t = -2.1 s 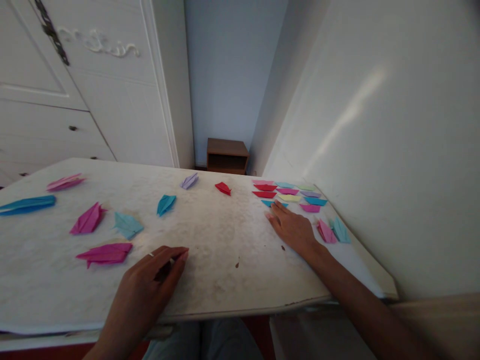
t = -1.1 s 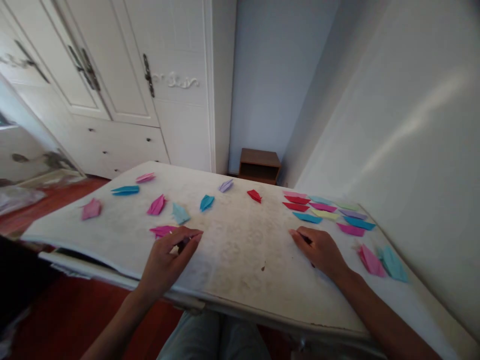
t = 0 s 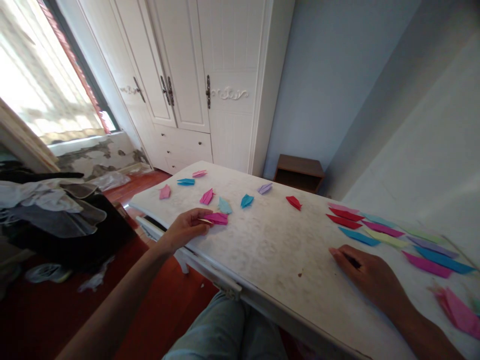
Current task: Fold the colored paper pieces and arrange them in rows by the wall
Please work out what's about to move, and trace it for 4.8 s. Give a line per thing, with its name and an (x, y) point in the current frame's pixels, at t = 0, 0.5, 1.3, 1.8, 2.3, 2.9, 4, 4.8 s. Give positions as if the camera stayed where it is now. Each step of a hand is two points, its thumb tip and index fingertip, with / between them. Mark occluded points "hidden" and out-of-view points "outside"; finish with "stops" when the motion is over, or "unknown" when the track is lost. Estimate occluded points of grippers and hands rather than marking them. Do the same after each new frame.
magenta folded paper crane: (217, 218) (219, 215) (379, 247) (418, 286) stops
red folded paper crane: (294, 202) (294, 202) (294, 202) (294, 202) (294, 202) (294, 202) (292, 200) (269, 218)
left hand: (214, 225)/(215, 216) (218, 214)/(211, 208) (378, 233)/(362, 227) (411, 270)/(409, 271) (428, 277)/(422, 270) (370, 243)/(373, 247) (260, 238)/(267, 242) (255, 223)/(262, 230)
right hand: (332, 252)/(338, 265) (332, 252)/(336, 262) (315, 259)/(320, 271) (314, 261)/(313, 266) (313, 263)/(311, 263) (315, 261)/(314, 267) (296, 204)/(297, 197) (283, 223)/(275, 217)

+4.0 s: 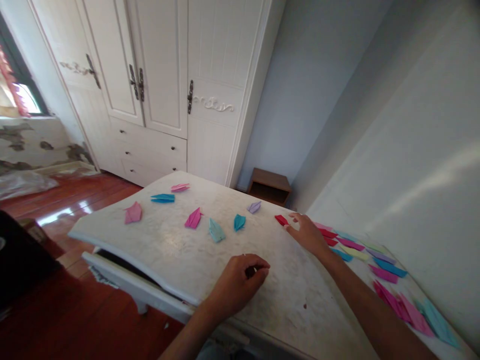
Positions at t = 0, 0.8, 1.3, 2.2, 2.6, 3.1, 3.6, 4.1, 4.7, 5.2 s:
red folded paper crane: (281, 220) (270, 243) (269, 259) (356, 264) (382, 283) (361, 286) stops
pink folded paper crane: (415, 315) (415, 315) (415, 315) hidden hidden hidden (397, 297) (403, 301) stops
light blue folded paper crane: (438, 322) (438, 322) (438, 322) (438, 322) (438, 322) (438, 322) (438, 322) (438, 322) (429, 309) (431, 308)
left hand: (267, 270)/(272, 273) (264, 255)/(268, 261) (267, 259)/(260, 257) (266, 262)/(261, 258) (279, 263)/(271, 261) (288, 272)/(280, 269) stops
right hand: (287, 225)/(287, 217) (286, 250)/(276, 243) (288, 264)/(279, 248) (362, 268)/(354, 268) (384, 282)/(380, 281) (388, 283)/(377, 279) (390, 318)/(380, 298) (398, 326)/(397, 297) (413, 330)/(412, 308) (414, 331)/(413, 310)

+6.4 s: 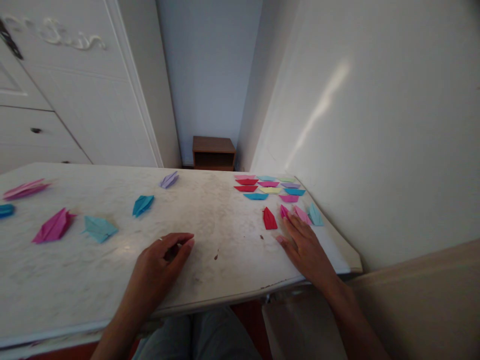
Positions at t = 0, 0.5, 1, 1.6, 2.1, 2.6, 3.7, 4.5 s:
light blue folded paper crane: (100, 228) (100, 228) (100, 228) (90, 232) (112, 232) (221, 222) (256, 218) (256, 218)
left hand: (193, 242)/(192, 240) (193, 243)/(192, 240) (192, 242)/(194, 241) (106, 231)/(101, 222) (115, 223)/(111, 214) (219, 208)/(215, 212) (254, 205)/(251, 202) (211, 240)/(217, 239)
right hand: (279, 238)/(280, 216) (264, 244)/(263, 222) (261, 251)/(256, 231) (244, 255)/(238, 242) (244, 257)/(237, 245) (241, 252)/(233, 246) (247, 245)/(238, 245) (254, 245)/(247, 244)

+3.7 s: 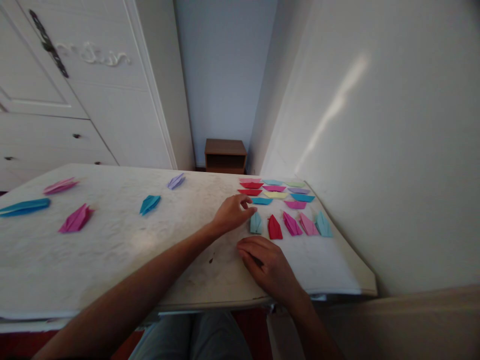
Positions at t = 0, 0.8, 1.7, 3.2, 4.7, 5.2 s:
blue folded paper crane: (150, 204) (150, 204) (152, 209) (143, 242) (336, 248) (340, 252)
left hand: (256, 210)/(253, 206) (207, 243)/(214, 242) (151, 248)/(163, 247) (132, 239)/(141, 244) (173, 247)/(174, 243) (176, 248)/(177, 246)
right hand: (242, 251)/(233, 251) (249, 251)/(242, 250) (160, 207)/(147, 211) (136, 245)/(144, 240) (333, 250)/(336, 237) (303, 247)/(302, 227)

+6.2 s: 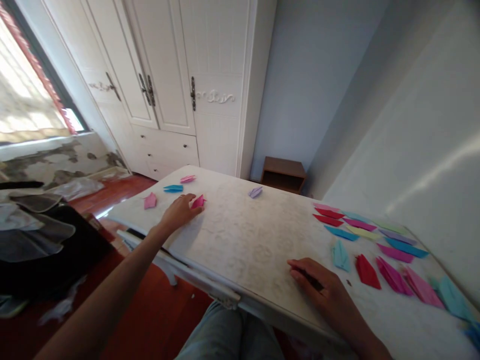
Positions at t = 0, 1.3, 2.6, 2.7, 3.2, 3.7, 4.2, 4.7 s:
magenta folded paper crane: (198, 202) (331, 253) (449, 316) (466, 322) (476, 339) outside outside outside
left hand: (202, 206)/(198, 198) (335, 254)/(319, 257) (422, 304)/(414, 307) (435, 311)/(428, 313) (463, 327)/(435, 321) (455, 346)/(451, 333) (461, 346)/(442, 335) (470, 337)/(455, 315)
right hand: (295, 272)/(286, 268) (328, 272)/(317, 269) (460, 350)/(442, 333) outside/(442, 343) outside/(421, 354) stops

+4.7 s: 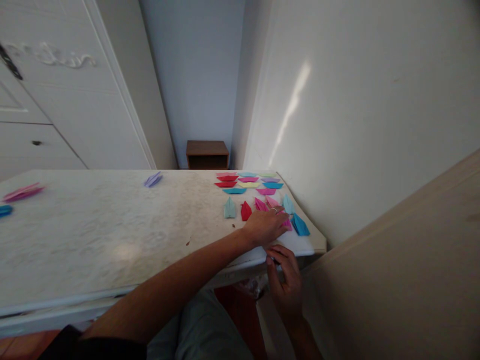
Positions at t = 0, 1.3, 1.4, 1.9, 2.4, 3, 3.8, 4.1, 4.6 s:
left hand: (288, 226)/(287, 217) (279, 207)/(285, 207) (279, 206)/(283, 207) (303, 226)/(308, 214) (303, 234)/(306, 223) (314, 247)/(307, 230) (269, 215)/(268, 212) (244, 222)/(245, 205) (254, 235)/(249, 212)

